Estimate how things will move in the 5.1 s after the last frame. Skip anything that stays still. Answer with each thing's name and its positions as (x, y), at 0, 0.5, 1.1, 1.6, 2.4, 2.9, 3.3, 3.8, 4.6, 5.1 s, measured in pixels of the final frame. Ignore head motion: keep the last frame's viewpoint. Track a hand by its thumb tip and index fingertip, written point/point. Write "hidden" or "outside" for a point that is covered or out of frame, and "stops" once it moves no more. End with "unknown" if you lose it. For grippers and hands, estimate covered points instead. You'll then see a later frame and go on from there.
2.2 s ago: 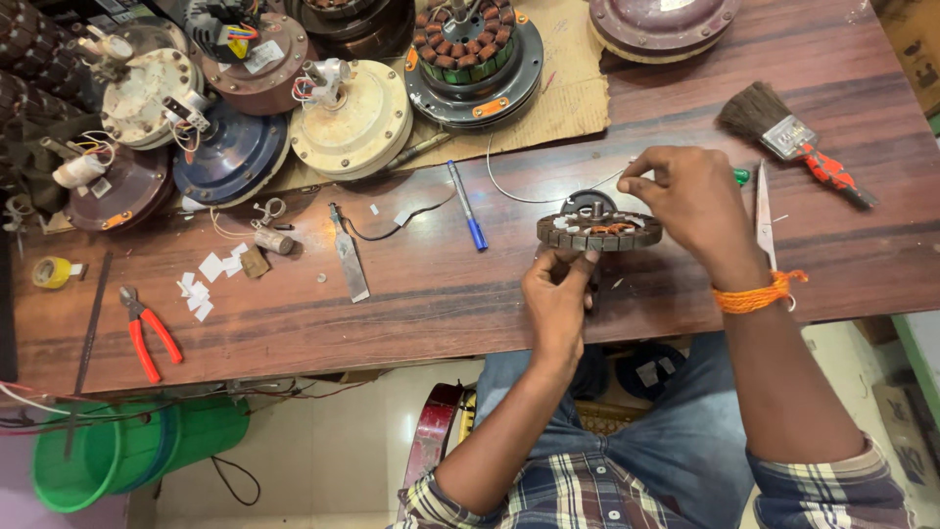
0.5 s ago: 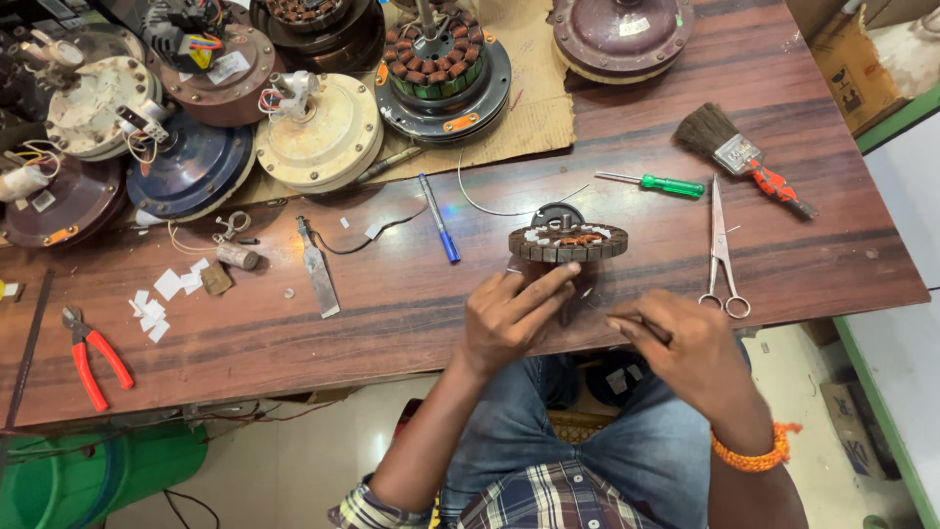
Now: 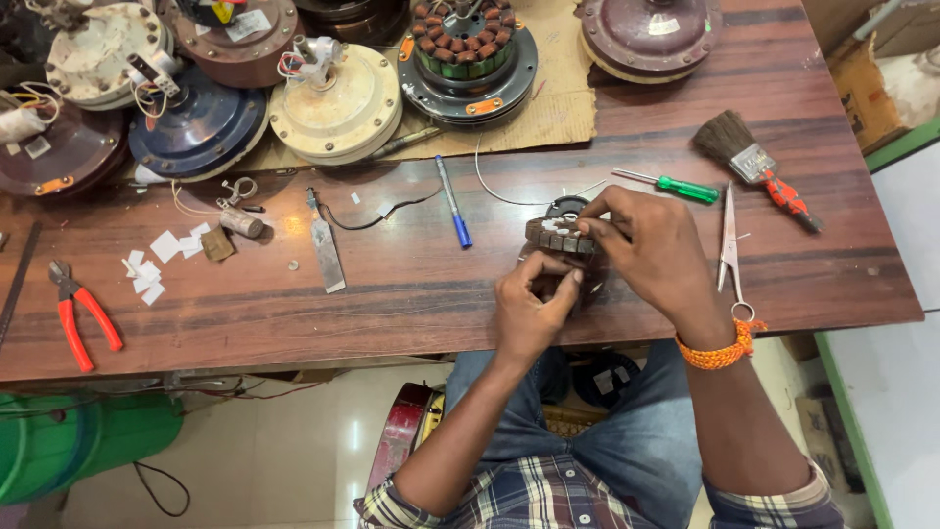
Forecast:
thin copper winding wire: (577, 228) (599, 209) (634, 237) (580, 285) (620, 286) (588, 210) (623, 192) (667, 211) (590, 308) (620, 277)
left hand: (576, 273)/(570, 274) (580, 256)/(575, 256) (581, 264)/(594, 232) (568, 263)/(602, 232) (578, 288)/(575, 279) (582, 271)/(582, 273) (592, 250)/(589, 250) (594, 266)/(608, 226) (574, 297)/(595, 275) (590, 290)/(584, 276)
right hand: (582, 224)/(590, 214) (609, 206)/(614, 200) (648, 237)/(645, 232) (591, 288)/(590, 284) (633, 292)/(641, 287) (595, 206)/(602, 198) (634, 184)/(640, 175) (704, 198)/(704, 197) (600, 317)/(599, 309) (633, 277)/(647, 273)

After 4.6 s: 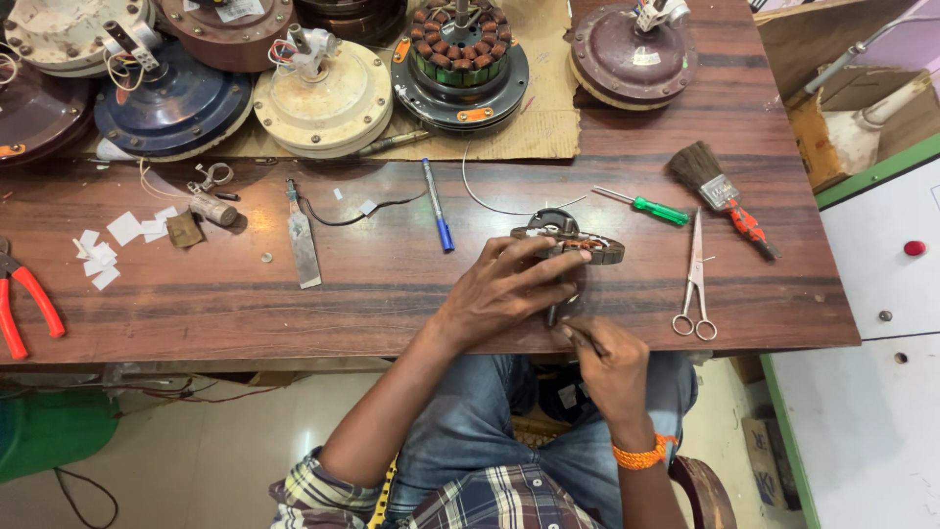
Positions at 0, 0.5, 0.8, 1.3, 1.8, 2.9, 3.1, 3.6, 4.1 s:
thin copper winding wire: (562, 320) (595, 290) (573, 233) (591, 215) (628, 234) (571, 288) (561, 304) (585, 321) (564, 235)
left hand: (549, 308)/(571, 288) (565, 302)/(560, 288) (566, 288)/(563, 285) (568, 268)/(565, 271) (563, 277)/(576, 239) (554, 269)/(578, 217) (538, 283)/(586, 265) (554, 298)/(548, 293) (557, 276)/(554, 277)
right hand: (571, 329)/(571, 322) (607, 291)/(621, 288) (578, 226)/(590, 222) (597, 207)/(605, 201) (652, 227)/(652, 226) (585, 305)/(576, 292) (575, 315)/(566, 301) (594, 330)/(601, 323) (568, 234)/(581, 230)

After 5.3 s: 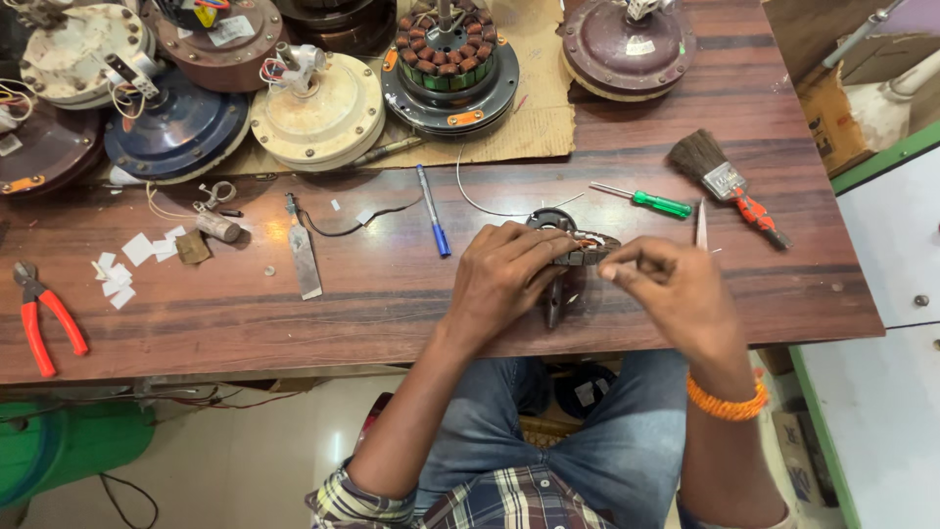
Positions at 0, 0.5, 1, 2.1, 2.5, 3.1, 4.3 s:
thin copper winding wire: (598, 264) (592, 267) (571, 274) (571, 238) (586, 217) (627, 218) (594, 311)
left hand: (561, 272)/(571, 237) (565, 270)/(576, 234) (550, 268)/(583, 242) (569, 275)/(561, 277) (571, 264)/(568, 272) (578, 274)/(589, 235) (574, 314)/(595, 289)
right hand: (610, 275)/(608, 269) (600, 272)/(603, 261) (595, 291)/(586, 278) (577, 231)/(585, 223) (592, 212)/(596, 203) (641, 207)/(647, 204) (603, 316)/(606, 309)

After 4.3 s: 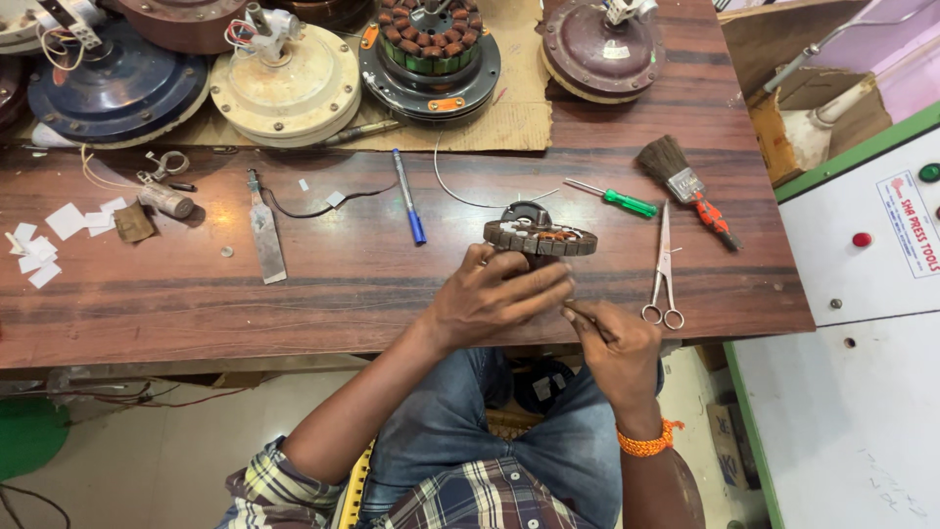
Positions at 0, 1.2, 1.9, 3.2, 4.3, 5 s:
thin copper winding wire: (562, 306) (570, 199) (575, 277) (544, 232) (587, 257) (542, 307)
left hand: (544, 307)/(565, 284) (548, 256)/(537, 261) (544, 269)/(555, 229) (541, 272)/(540, 263) (542, 272)/(556, 235) (526, 305)/(541, 283)
right hand: (571, 311)/(574, 304) (577, 192)/(585, 183) (584, 281)/(590, 270) (550, 227)/(558, 223) (601, 262)/(603, 261) (549, 311)/(551, 304)

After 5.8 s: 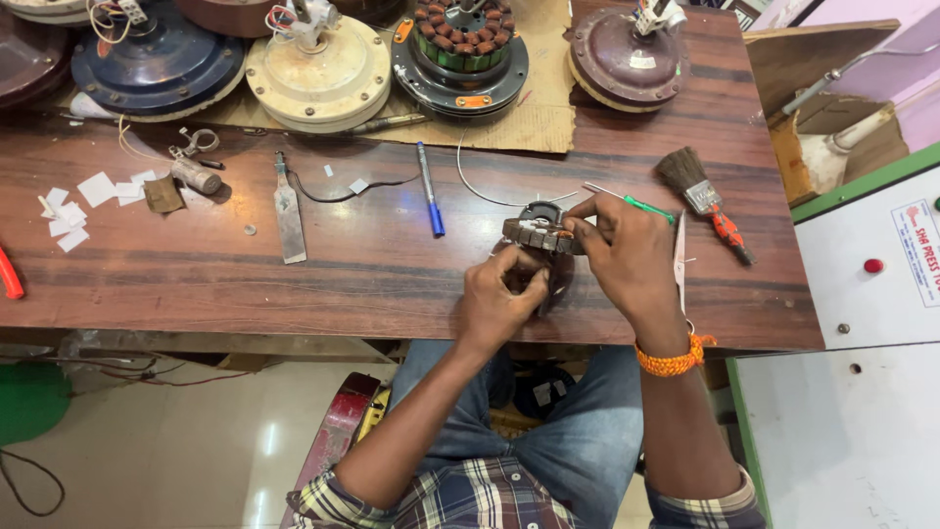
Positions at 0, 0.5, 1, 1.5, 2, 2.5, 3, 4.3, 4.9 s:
thin copper winding wire: (564, 225) (580, 213) (610, 240) (557, 289) (574, 311) (560, 228) (575, 215) (554, 288) (586, 283)
left hand: (544, 273)/(535, 269) (557, 256)/(546, 258) (556, 264)/(573, 230) (546, 263)/(570, 232) (539, 302)/(554, 283) (548, 269)/(541, 267) (552, 261)/(548, 263) (529, 281)/(566, 268) (550, 262)/(537, 258)
right hand: (569, 220)/(578, 216) (587, 211)/(593, 203) (624, 241)/(625, 240) (565, 295)/(569, 288) (581, 315)/(584, 303) (564, 226)/(571, 219) (582, 213)/(587, 209) (558, 291)/(559, 282) (600, 288)/(606, 281)

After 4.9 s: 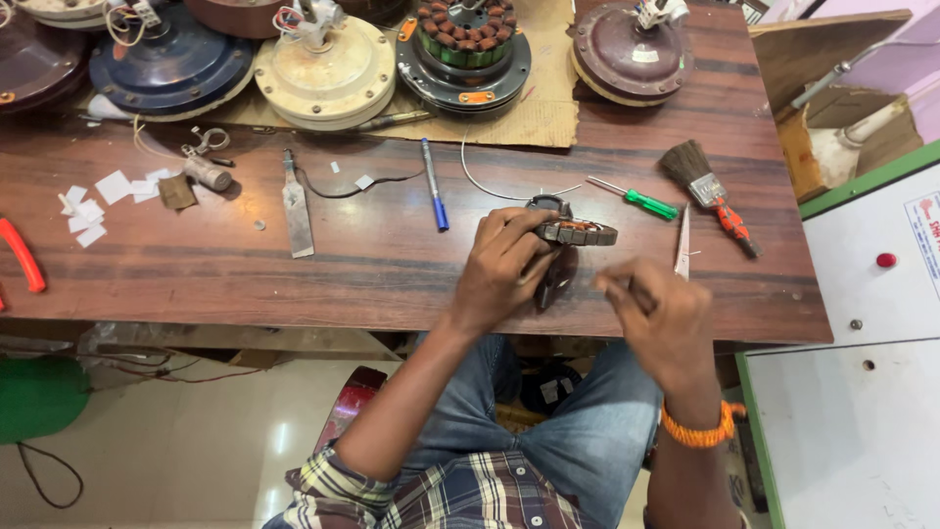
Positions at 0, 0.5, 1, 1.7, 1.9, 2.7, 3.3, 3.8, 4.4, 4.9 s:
thin copper winding wire: (590, 276) (566, 196) (606, 208) (593, 269) (590, 268) (573, 274) (542, 262) (541, 283) (575, 263) (574, 209)
left hand: (554, 256)/(541, 252) (558, 250)/(549, 246) (558, 247)/(588, 212) (549, 252)/(583, 219) (550, 253)/(586, 221) (534, 256)/(575, 224) (532, 253)/(565, 222) (514, 271)/(546, 258) (551, 278)/(544, 271) (553, 249)/(546, 249)
right hand: (604, 281)/(610, 274) (569, 190)/(579, 185) (613, 203)/(624, 195) (599, 276)/(605, 269) (595, 275)/(598, 276) (576, 290)/(580, 276) (557, 294)/(550, 269) (550, 312)/(548, 286) (583, 267)/(593, 258) (578, 203)/(581, 198)

